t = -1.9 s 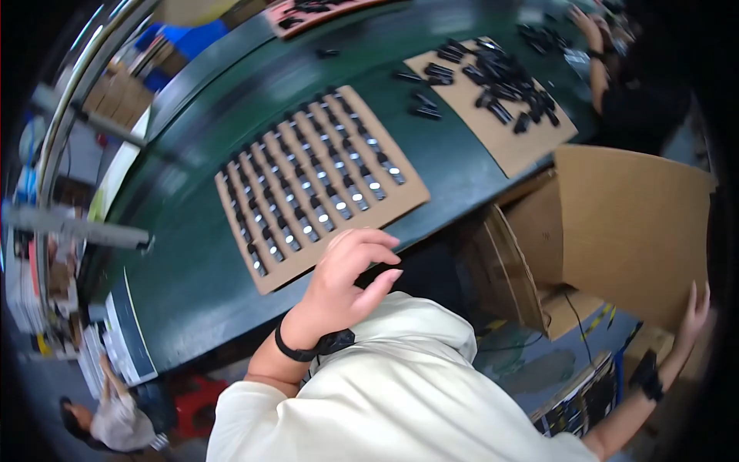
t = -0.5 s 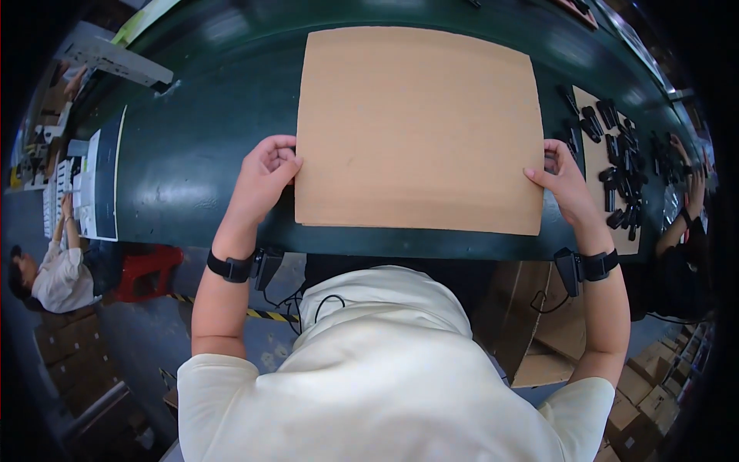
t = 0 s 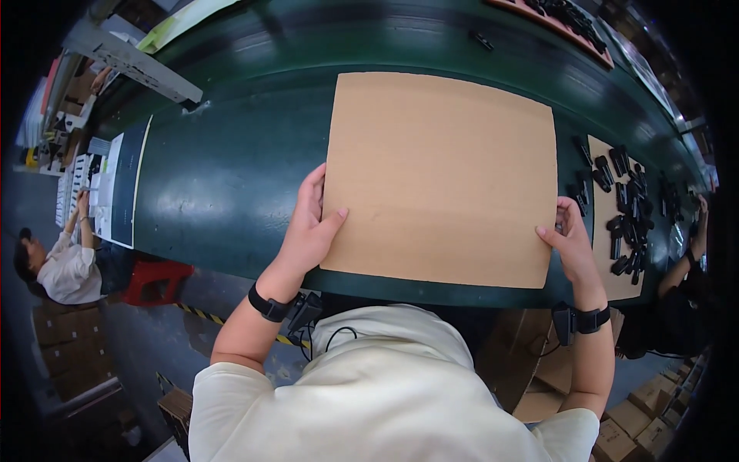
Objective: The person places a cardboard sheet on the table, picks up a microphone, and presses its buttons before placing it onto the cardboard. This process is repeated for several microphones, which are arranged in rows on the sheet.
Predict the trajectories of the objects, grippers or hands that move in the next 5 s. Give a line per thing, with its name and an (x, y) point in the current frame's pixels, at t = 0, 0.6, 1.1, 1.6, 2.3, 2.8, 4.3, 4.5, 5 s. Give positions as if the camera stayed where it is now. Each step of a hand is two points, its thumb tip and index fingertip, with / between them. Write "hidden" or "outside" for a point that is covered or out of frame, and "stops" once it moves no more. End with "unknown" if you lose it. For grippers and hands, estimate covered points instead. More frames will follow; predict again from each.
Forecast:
small black microphone: (482, 40) (482, 40) (482, 40) (419, 51) (386, 101) (425, 277) (441, 291) (438, 288) (338, 142)
left hand: (346, 210)/(330, 164) (339, 206)/(323, 160) (352, 25)/(355, 1) (413, 31)/(424, 20) (389, 84)/(382, 61) (423, 283)/(417, 254) (440, 285)/(452, 256) (437, 277)/(448, 255) (333, 151)/(339, 135)
right hand: (538, 229)/(547, 201) (534, 229)/(543, 205) (555, 218)/(551, 205) (554, 233)/(549, 218) (592, 259)/(593, 245) (438, 284)/(449, 251) (449, 290)/(468, 271) (443, 286)/(459, 268) (452, 247)/(459, 217)

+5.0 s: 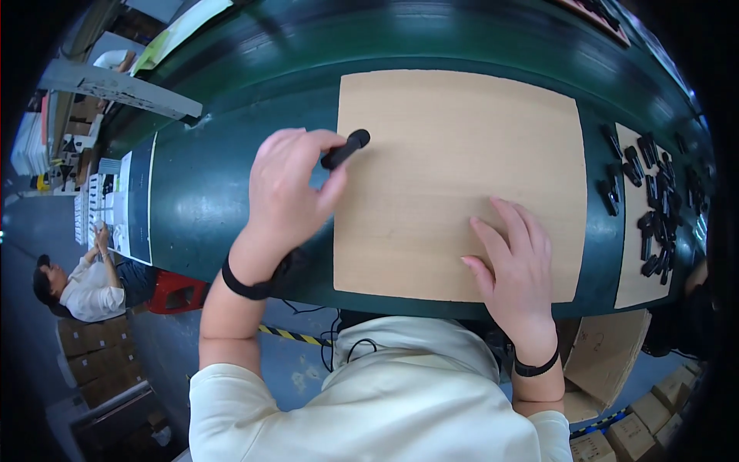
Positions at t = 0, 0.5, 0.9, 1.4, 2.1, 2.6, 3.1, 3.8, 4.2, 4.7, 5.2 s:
small black microphone: (345, 149) (355, 106) (361, 91) stops
small black microphone: (607, 198) (607, 198) (607, 198) (607, 198) (523, 280) (472, 297) (472, 296) (475, 299) (366, 176) (381, 101) (382, 96)
left hand: (338, 163)/(341, 146) (350, 128)/(352, 111) (355, 116)/(355, 94) (335, 154)/(337, 123) (451, 290)/(463, 249) (462, 302)/(466, 280) (465, 304)/(466, 277) (451, 300)/(474, 281) (357, 194)/(365, 175) (369, 116)/(377, 95) (379, 123)/(379, 102)
right hand: (476, 259)/(483, 227) (474, 260)/(478, 226) (476, 262)/(480, 228) (602, 232)/(613, 213) (540, 299)/(548, 276) (485, 309)/(501, 286) (485, 310)/(501, 286) (474, 312)/(482, 293) (470, 273)/(476, 233) stops

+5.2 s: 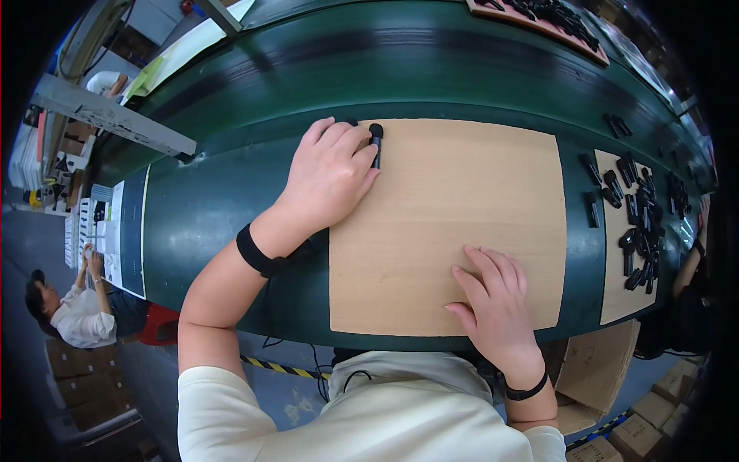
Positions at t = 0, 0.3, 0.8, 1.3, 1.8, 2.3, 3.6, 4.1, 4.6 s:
small black microphone: (592, 209) (592, 209) (592, 209) (588, 223) (475, 337) (467, 338) (399, 137) stops
left hand: (372, 171)/(372, 151) (375, 163)/(379, 141) (347, 226)/(354, 199) (367, 308)/(368, 279) (459, 347)/(468, 318) (455, 343)/(464, 327) (389, 150)/(395, 138) (395, 168)/(400, 149) (353, 182)/(354, 156)
right hand: (455, 307)/(461, 271) (456, 308)/(461, 271) (577, 267)/(587, 241) (590, 246)/(597, 233) (482, 347)/(502, 329) (475, 348)/(497, 327) (457, 311)/(466, 281) (455, 314)/(462, 285) (530, 310)/(540, 272)

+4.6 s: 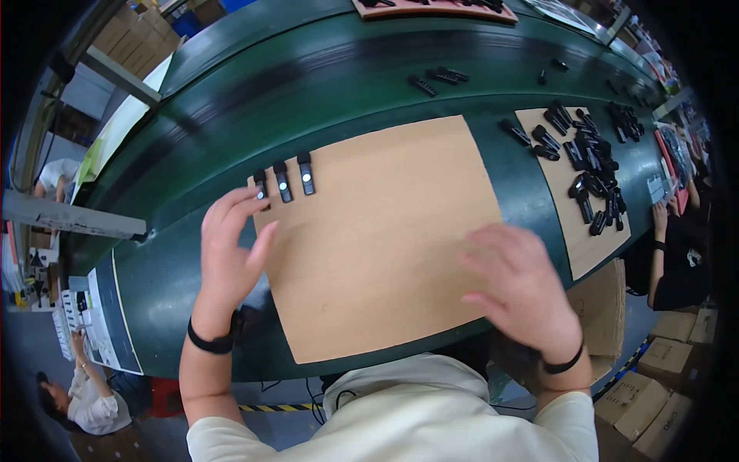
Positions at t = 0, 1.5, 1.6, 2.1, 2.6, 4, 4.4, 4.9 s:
bunch of black microphones: (439, 80) (518, 152) (522, 177) (529, 181) stops
small black microphone: (542, 76) (542, 76) (542, 76) (542, 76) (502, 63) outside (371, 452) (375, 369)
left hand: (272, 229)/(263, 206) (241, 325)/(215, 297) stops
right hand: (477, 297)/(471, 260) (516, 168)/(503, 140) (524, 195)/(517, 161) (523, 126)/(519, 96) (499, 79)/(490, 72) (406, 411)/(404, 393) (404, 382)/(405, 368) (401, 355)/(404, 329)

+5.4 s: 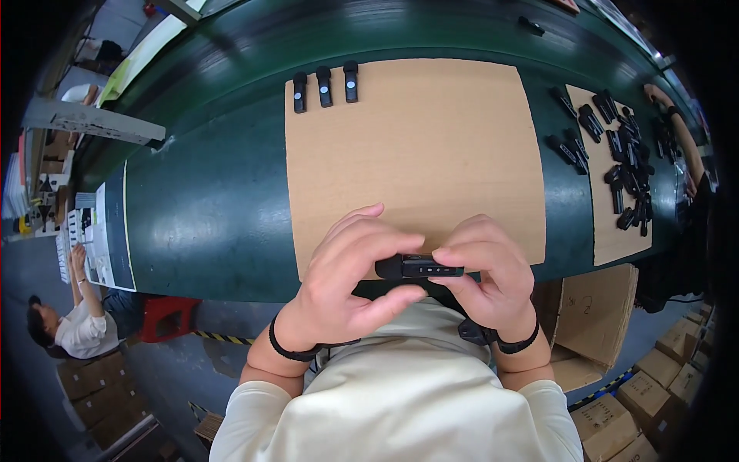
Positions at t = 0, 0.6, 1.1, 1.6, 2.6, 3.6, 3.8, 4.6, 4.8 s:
small black microphone: (419, 267) (427, 314) (354, 279) (300, 134) (385, 97) (378, 81) stops
small black microphone: (531, 25) (531, 25) (531, 25) (531, 25) (531, 25) (531, 25) (531, 25) (403, 9) (416, 7)
left hand: (411, 279)/(416, 251) (417, 304)/(427, 285) (351, 278)/(354, 263) (289, 155)/(292, 133) (380, 116)/(398, 76) (312, 63)/(309, 34) (269, 66)/(263, 44) (244, 199)/(229, 122) (247, 194)/(232, 117)
right hand: (429, 278)/(439, 254) (428, 313)/(437, 295) (426, 295)/(428, 268) (451, 252)/(456, 220) (443, 253)/(448, 220) (527, 240)/(527, 205) (575, 152)/(573, 130) (421, 11)/(419, 2) (437, 11)/(434, 2)

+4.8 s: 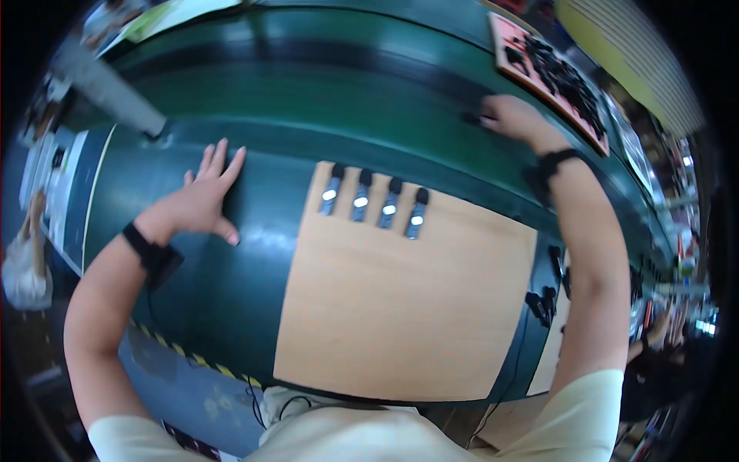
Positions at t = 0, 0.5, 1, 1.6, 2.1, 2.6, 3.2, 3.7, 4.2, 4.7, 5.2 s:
small black microphone: (476, 119) (555, 297) (388, 451) (414, 429) (416, 431) (416, 434) (453, 409) (448, 234) (449, 221) stops
small black microphone: (557, 262) (557, 262) (557, 262) (557, 262) (557, 262) (557, 262) (557, 262) (557, 262) (557, 262) (560, 251) (531, 292)
left hand: (229, 245)/(241, 150) (243, 231)/(244, 161) (374, 428)/(390, 401) (384, 415)/(399, 401) (383, 415)/(396, 406) (388, 417)/(397, 404) (328, 369)/(331, 349) (300, 316)/(291, 269) (301, 319)/(297, 274) (268, 316)/(266, 292) (316, 394)/(313, 378)
right hand: (487, 124)/(488, 113) (567, 289)/(568, 281) (393, 423)/(409, 416) (399, 414)/(415, 407) (401, 416)/(414, 408) (403, 422)/(417, 416) (454, 388)/(460, 375) (455, 242)/(457, 232) (445, 239)/(446, 223) (553, 256)/(558, 249) (532, 311)/(536, 289)

